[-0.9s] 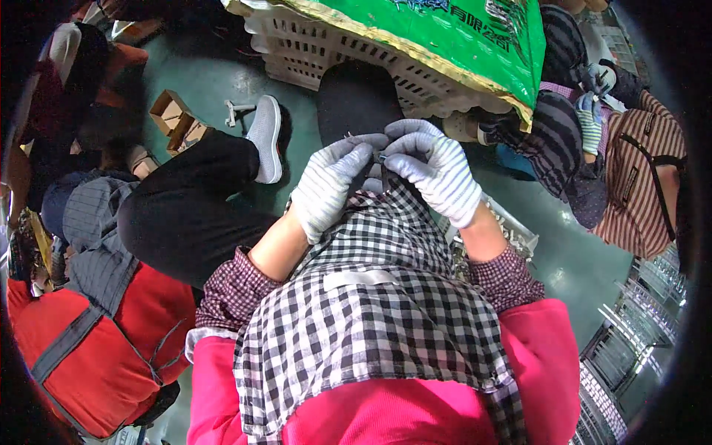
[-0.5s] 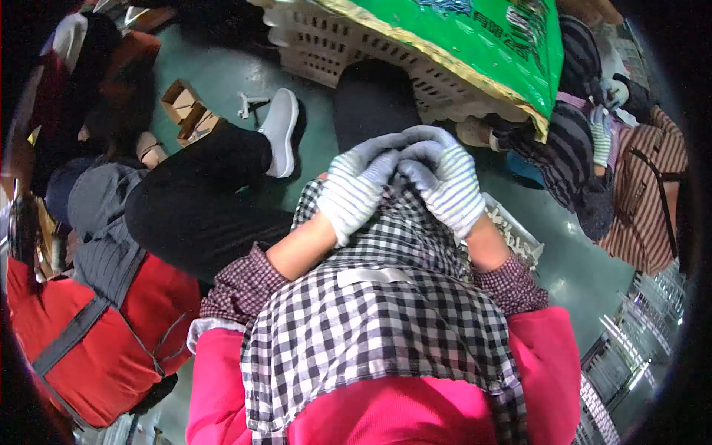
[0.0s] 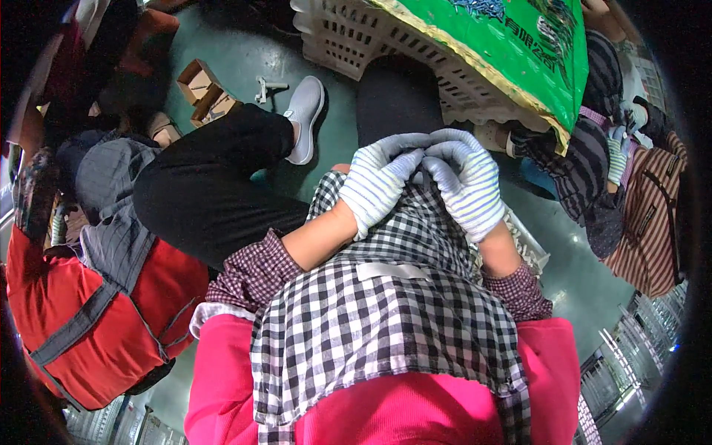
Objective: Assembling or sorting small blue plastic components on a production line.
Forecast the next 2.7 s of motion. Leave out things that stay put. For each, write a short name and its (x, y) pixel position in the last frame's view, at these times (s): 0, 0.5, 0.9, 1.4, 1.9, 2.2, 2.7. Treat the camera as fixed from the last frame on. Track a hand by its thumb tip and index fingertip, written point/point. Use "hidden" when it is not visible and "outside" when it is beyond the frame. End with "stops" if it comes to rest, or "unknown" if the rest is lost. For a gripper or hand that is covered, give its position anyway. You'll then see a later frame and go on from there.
small blue and metal component: (424, 152) (431, 155) (444, 154) (454, 163) (465, 205) (458, 230) (489, 287)
left hand: (421, 153)/(429, 142) (426, 155)/(435, 141) (438, 161)/(444, 144) (450, 167)/(448, 150) (460, 217)/(462, 196) (450, 250)/(465, 218) (464, 303)/(489, 271)
right hand: (431, 162)/(433, 155) (437, 159)/(441, 151) (445, 157)/(449, 151) (452, 168)/(456, 159) (461, 208)/(464, 198) (463, 238)/(469, 224) (482, 300)/(489, 282)

